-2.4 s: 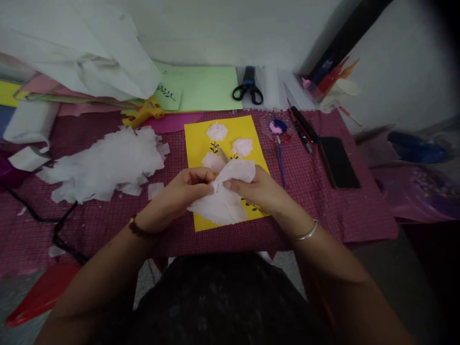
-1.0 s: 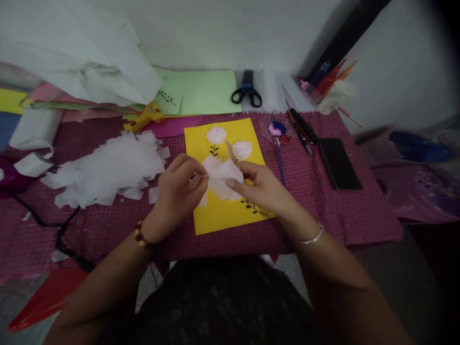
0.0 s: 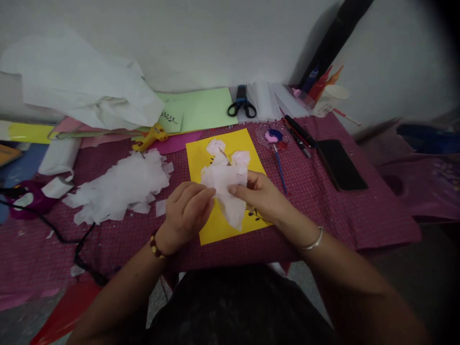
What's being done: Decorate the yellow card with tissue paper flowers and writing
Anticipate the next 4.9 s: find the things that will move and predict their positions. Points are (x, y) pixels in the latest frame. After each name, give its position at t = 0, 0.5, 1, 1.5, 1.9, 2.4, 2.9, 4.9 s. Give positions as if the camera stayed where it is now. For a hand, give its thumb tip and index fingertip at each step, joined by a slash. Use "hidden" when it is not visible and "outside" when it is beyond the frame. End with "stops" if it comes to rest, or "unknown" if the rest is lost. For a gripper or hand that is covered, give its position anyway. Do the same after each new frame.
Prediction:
white tissue paper sheet: (227, 188) (227, 191) (228, 191) (230, 190) (232, 187) (218, 199) (213, 198) (57, 196)
thin wooden stick: (224, 156) (228, 155) (225, 159) (222, 163) (235, 158) (221, 163) (229, 160) (160, 159)
left hand: (210, 196)/(216, 194) (209, 198)/(209, 202) (213, 200)/(217, 204) (212, 199)/(214, 204) (211, 193)/(215, 194) (212, 196)/(213, 199) (207, 186)/(203, 187) (48, 203)/(47, 193)
right hand: (226, 189)/(226, 190) (229, 185)/(227, 181) (220, 194)/(217, 187) (231, 192)/(229, 190) (235, 172)/(235, 177) (222, 198)/(222, 196) (229, 190)/(230, 193) (144, 160)/(150, 170)

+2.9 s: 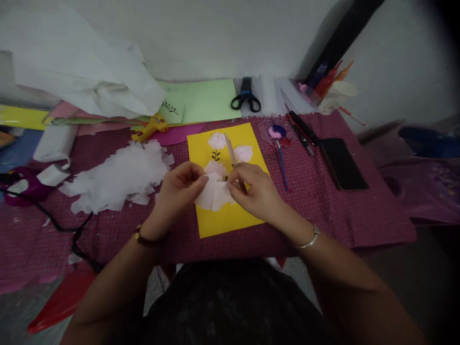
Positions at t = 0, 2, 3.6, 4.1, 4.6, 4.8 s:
white tissue paper sheet: (214, 192) (53, 183) (211, 114) (225, 153) (239, 189) (227, 202)
thin wooden stick: (231, 153) (161, 149) (279, 103) (268, 150) (267, 159) (267, 159)
left hand: (209, 179)/(205, 180) (43, 189)/(41, 179) (203, 111)/(202, 104) unknown
right hand: (231, 184)/(231, 187) (145, 150)/(150, 160) (285, 130)/(279, 135) (271, 163)/(264, 154) (289, 154)/(248, 184) (249, 203)/(243, 197)

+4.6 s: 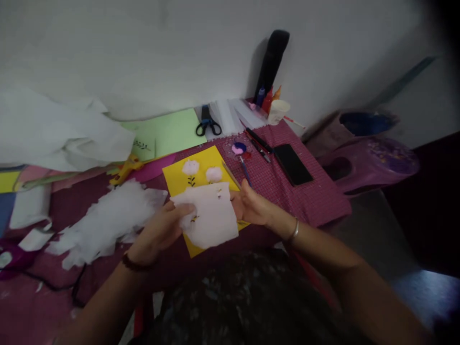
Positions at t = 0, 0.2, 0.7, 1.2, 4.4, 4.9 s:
white tissue paper sheet: (208, 215) (204, 226) (208, 225) (211, 231) hidden (162, 232)
blue and black stapler: (206, 112) (206, 112) (206, 112) (206, 112) (211, 108) (261, 130)
left hand: (200, 205)/(202, 197) (192, 215)/(198, 209) (203, 238)/(203, 226) (177, 240)/(180, 236) unknown
right hand: (239, 180)/(217, 207) (219, 223)/(217, 216) (220, 219)/(223, 219) (231, 208)/(226, 209) (214, 110)/(218, 107) (263, 133)/(264, 125)

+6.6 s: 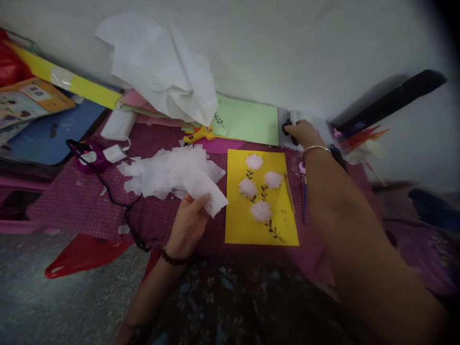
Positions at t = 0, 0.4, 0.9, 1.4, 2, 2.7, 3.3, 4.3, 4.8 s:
white tissue paper sheet: (207, 193) (221, 206) (226, 210) (232, 222) (235, 229) (243, 238) (247, 240) stops
black scissors: (290, 129) (326, 154) (291, 273) (277, 274) (278, 271) (281, 279) (283, 277) (281, 275) (273, 267)
left hand: (211, 194)/(206, 182) (232, 220)/(220, 194) (241, 225)/(226, 201) (245, 238)/(232, 211) (246, 245)/(238, 215) (250, 247)/(246, 226) (256, 252)/(253, 232) (255, 241)/(248, 222) (256, 247)/(251, 229)
right hand: (286, 130)/(291, 130) (345, 166)/(311, 155) (309, 313)/(273, 250) (294, 309)/(264, 253) (284, 296)/(268, 256) (300, 311)/(270, 260) (293, 302)/(270, 261) (295, 305)/(269, 259) (281, 289)/(263, 255)

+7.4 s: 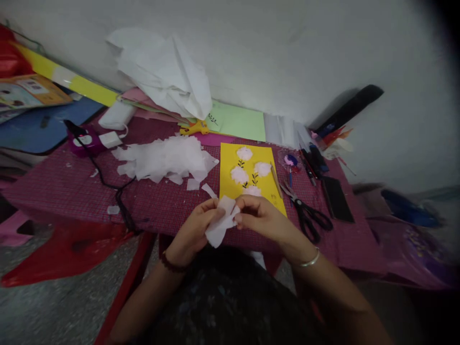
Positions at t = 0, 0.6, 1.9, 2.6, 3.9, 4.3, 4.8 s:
white tissue paper sheet: (223, 219) (253, 198) (253, 194) (250, 211) (245, 216) (242, 217) (246, 223)
narrow white tissue strip: (209, 191) (216, 207) stops
left hand: (228, 211)/(225, 208) (170, 185)/(166, 181) (232, 205)/(230, 215) (246, 219)/(246, 193) (245, 219)/(248, 212) (241, 210)/(239, 220) (245, 228)/(245, 219)
right hand: (231, 219)/(236, 219) (268, 198)/(270, 196) (277, 187)/(260, 183) (253, 206)/(246, 202) (252, 212)/(256, 215) (247, 219)/(253, 223) (245, 212)/(252, 219)

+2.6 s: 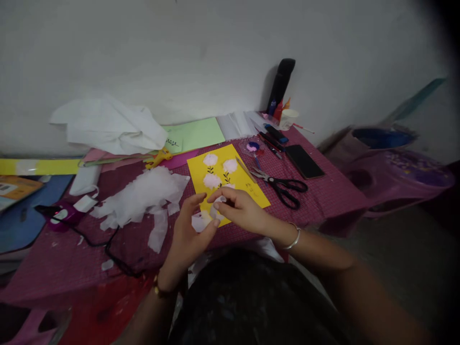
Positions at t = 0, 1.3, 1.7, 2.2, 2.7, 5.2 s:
white tissue paper sheet: (216, 211) (216, 217) (214, 219) (218, 222) (225, 217) (121, 218)
black scissors: (277, 185) (277, 185) (277, 185) (277, 185) (277, 185) (169, 203)
left hand: (217, 219)/(207, 198) (218, 219)/(217, 212) (212, 214)/(214, 222) (219, 227)/(218, 219) (215, 243)/(218, 240) (123, 218)/(126, 208)
right hand: (215, 206)/(209, 205) (220, 211)/(225, 212) (216, 219)/(224, 220) (212, 214)/(222, 217) (230, 199)/(240, 204) (170, 212)/(157, 210)

